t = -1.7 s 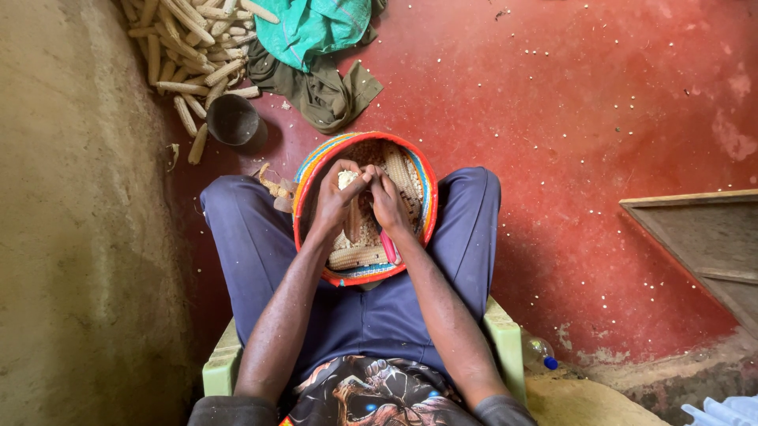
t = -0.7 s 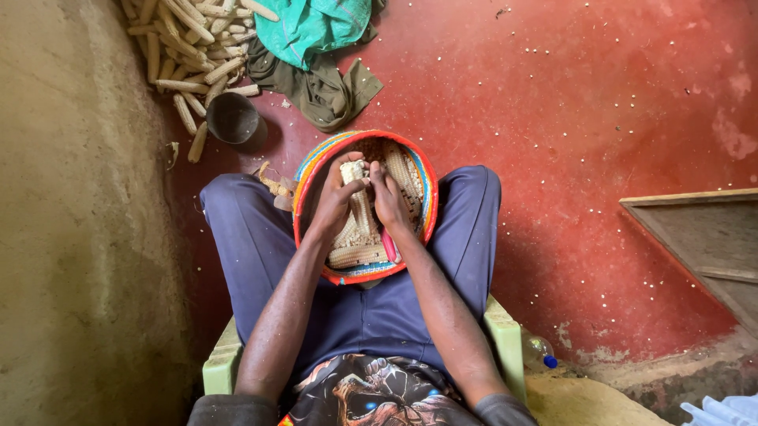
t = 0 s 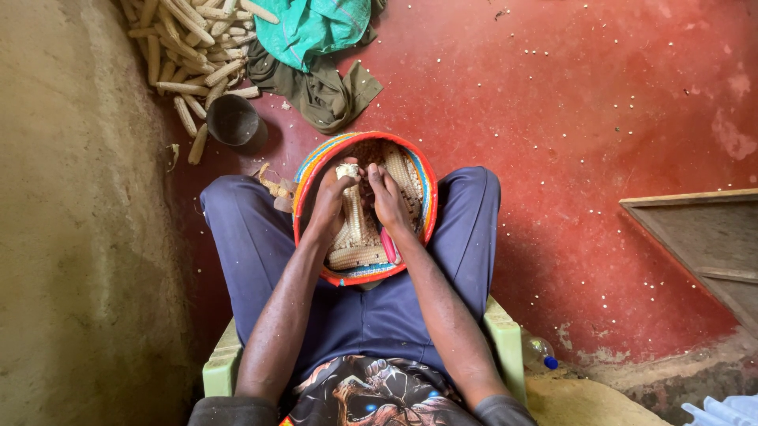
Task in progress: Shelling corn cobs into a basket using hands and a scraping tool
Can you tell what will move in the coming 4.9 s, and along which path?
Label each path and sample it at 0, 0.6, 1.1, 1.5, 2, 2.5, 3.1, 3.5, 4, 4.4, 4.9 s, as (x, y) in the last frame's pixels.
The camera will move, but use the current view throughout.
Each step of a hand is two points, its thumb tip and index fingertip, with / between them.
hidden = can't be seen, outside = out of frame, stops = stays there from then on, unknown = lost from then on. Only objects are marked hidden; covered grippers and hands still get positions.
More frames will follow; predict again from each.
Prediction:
pale corn cob: (352, 201) (349, 197) (347, 196) (356, 181) (363, 187) (351, 187) (348, 188) (359, 187) (356, 192) (346, 181) (348, 188)
left hand: (364, 178)/(356, 160) (355, 163)/(357, 160) (344, 156)/(353, 155) (360, 161)/(361, 153) (370, 175)/(370, 161) (364, 169)/(354, 158) (368, 172)/(353, 155) (377, 187)/(363, 154) (381, 188)/(361, 161) (351, 163)/(352, 158) (356, 160)/(366, 171)
right hand: (376, 163)/(367, 181) (369, 163)/(361, 185) (342, 196)/(346, 189) (370, 171)/(372, 166) (393, 161)/(387, 161) (387, 163)/(379, 166) (388, 161)/(377, 167) (386, 163)/(378, 165) (379, 164)/(370, 177) (347, 178)/(347, 160) (355, 182)/(344, 191)

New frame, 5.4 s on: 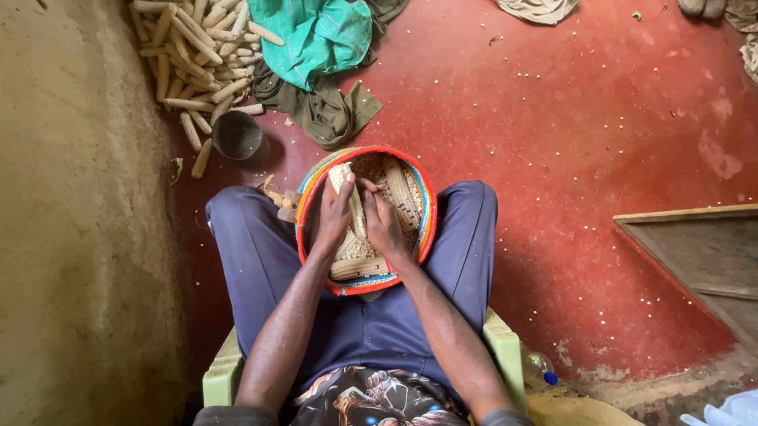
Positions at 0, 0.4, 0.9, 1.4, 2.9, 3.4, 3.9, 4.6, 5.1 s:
left hand: (360, 173)/(359, 163) (350, 171)/(357, 180) (350, 167)/(355, 172) (351, 172)/(353, 172) (332, 172)/(353, 184) (350, 172)/(359, 181) (339, 170)/(354, 179) (330, 171)/(349, 182) (328, 171)/(348, 174)
right hand: (368, 192)/(358, 205) (354, 208)/(351, 211) (356, 211)/(357, 198) (366, 204)/(354, 205) (354, 208)/(347, 214) (360, 195)/(350, 204) (351, 209)/(352, 202) (347, 210)/(346, 194) (352, 207)/(345, 192)

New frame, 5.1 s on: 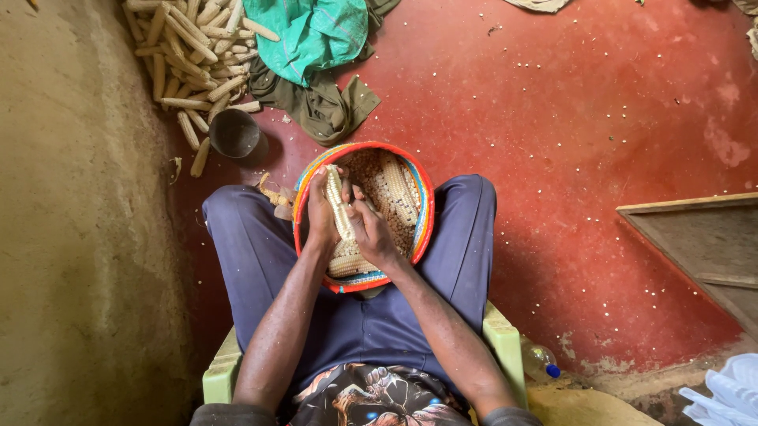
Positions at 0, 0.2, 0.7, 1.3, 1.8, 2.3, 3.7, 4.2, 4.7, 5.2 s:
pale corn cob: (338, 202) (338, 202) (351, 208) (353, 211) (357, 212) (357, 218) (347, 202) (353, 214) stops
left hand: (323, 169)/(344, 171) (325, 169)/(345, 172) (353, 172)/(371, 178) (353, 179)/(367, 185) (360, 178)/(375, 183) (357, 181)/(372, 183) (348, 168)/(347, 161) (372, 192)/(365, 183) (359, 182)/(362, 180) (362, 182)/(363, 178)
right hand: (348, 205)/(341, 189) (347, 209)/(342, 197) (342, 202)/(351, 183) (358, 192)/(350, 208) (353, 198)/(351, 190) (366, 192)/(353, 197) (364, 187)/(359, 180) (367, 162)/(360, 158) (379, 172)/(355, 175) (381, 173)/(358, 176)

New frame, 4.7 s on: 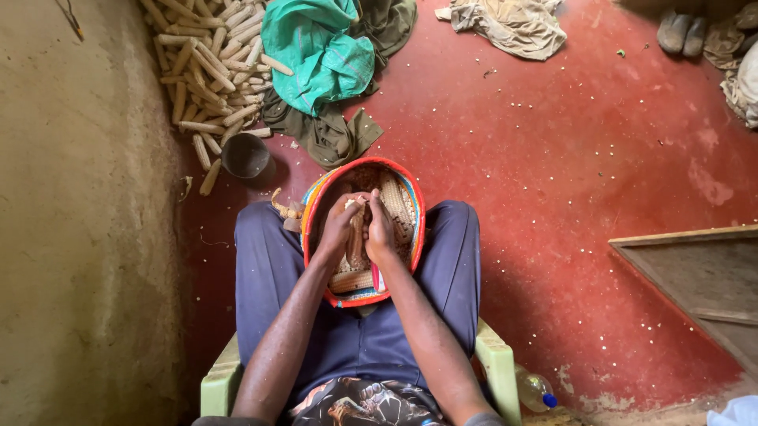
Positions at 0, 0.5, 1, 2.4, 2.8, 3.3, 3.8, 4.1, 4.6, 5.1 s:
left hand: (362, 199)/(364, 197) (364, 199)/(365, 196) (375, 206)/(366, 201) (374, 214)/(367, 202) (361, 203)/(361, 194) (366, 209)/(360, 201) (365, 212)/(361, 194) (361, 201)/(354, 193) (349, 191)/(359, 189) (355, 194)/(356, 194)
right hand: (381, 190)/(358, 192) (382, 190)/(360, 193) (379, 192)/(359, 196) (379, 191)/(362, 197) (377, 189)/(361, 196) (377, 190)/(362, 198) (374, 187)/(360, 196) (359, 194)/(350, 199) (343, 217)/(346, 205) (362, 205)/(349, 206)

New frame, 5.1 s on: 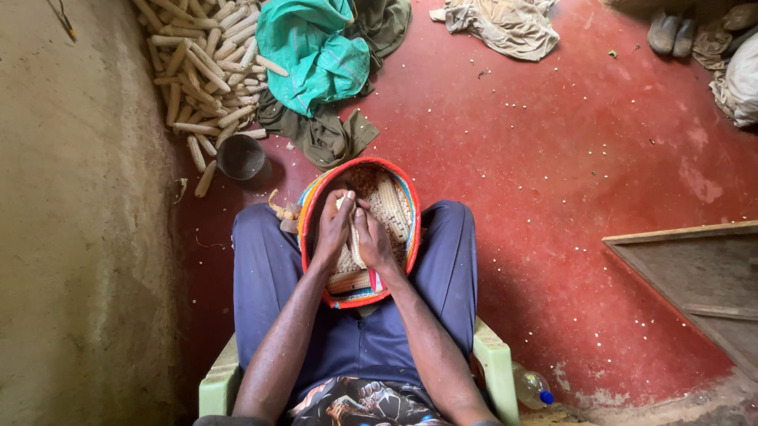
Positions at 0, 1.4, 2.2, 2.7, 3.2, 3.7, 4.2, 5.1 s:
pale corn cob: (352, 231) (346, 223) (340, 221) (339, 219) (343, 221) (342, 217) (341, 223) (344, 232)
left hand: (353, 194)/(355, 194) (355, 195)/(354, 194) (342, 192)/(358, 200) (335, 189)/(340, 195) (336, 189)/(346, 199) (322, 185)/(343, 200) (326, 186)/(340, 189) (340, 191)/(344, 196)
right hand: (360, 206)/(347, 207) (358, 204)/(348, 226) (348, 214)/(345, 227) (334, 236)/(345, 228) (365, 218)/(354, 228) (339, 225)/(344, 224) (352, 224)/(347, 231) (345, 220)/(340, 220)

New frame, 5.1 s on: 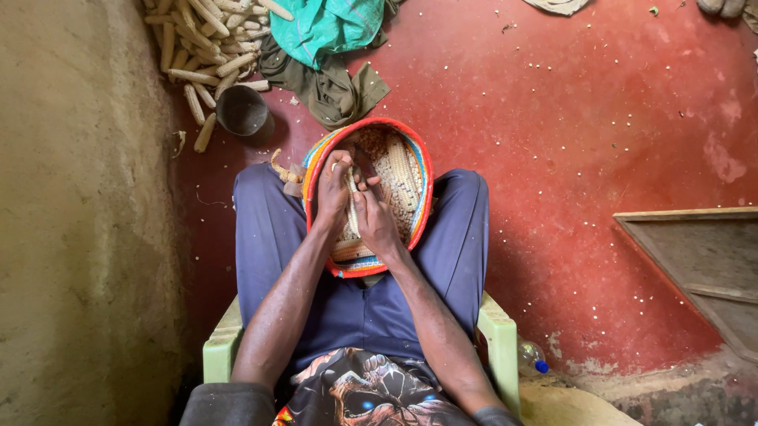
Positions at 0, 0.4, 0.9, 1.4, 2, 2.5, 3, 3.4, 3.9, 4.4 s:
pale corn cob: (352, 200) (352, 198) (359, 206) (361, 206) (360, 208) (363, 207) (360, 211) (363, 203) (369, 201) (359, 201)
left hand: (349, 155)/(353, 161) (347, 152)/(354, 164) (357, 153)/(374, 172) (353, 153)/(371, 171) (352, 162)/(372, 168) (351, 163)/(369, 171) (358, 159)/(374, 173) (370, 162)/(377, 161) (355, 165)/(374, 163) (357, 156)/(374, 161)
right hand: (354, 188)/(349, 187) (354, 191)/(354, 178) (357, 187)/(359, 173) (359, 176)/(355, 175) (364, 170)/(353, 170) (348, 176)/(357, 162) (370, 172)/(360, 162) (379, 166)/(369, 165) (381, 164)/(365, 170) (366, 172)/(355, 181)

